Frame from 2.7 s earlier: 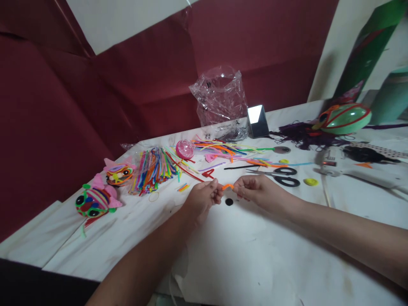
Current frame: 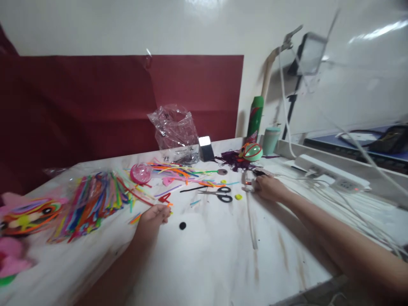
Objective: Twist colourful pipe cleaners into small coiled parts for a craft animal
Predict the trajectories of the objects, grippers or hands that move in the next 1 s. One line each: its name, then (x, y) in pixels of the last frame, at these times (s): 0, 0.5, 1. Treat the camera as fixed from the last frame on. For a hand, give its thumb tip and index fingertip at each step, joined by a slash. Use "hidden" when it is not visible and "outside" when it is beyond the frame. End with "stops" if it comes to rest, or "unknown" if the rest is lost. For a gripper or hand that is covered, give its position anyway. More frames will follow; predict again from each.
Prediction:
short orange pipe cleaner: (170, 206) (168, 202) (191, 239)
white hot glue gun: (255, 184) (240, 196) (218, 214)
left hand: (172, 207)/(170, 211) (169, 203)/(169, 207) (188, 247)/(196, 251)

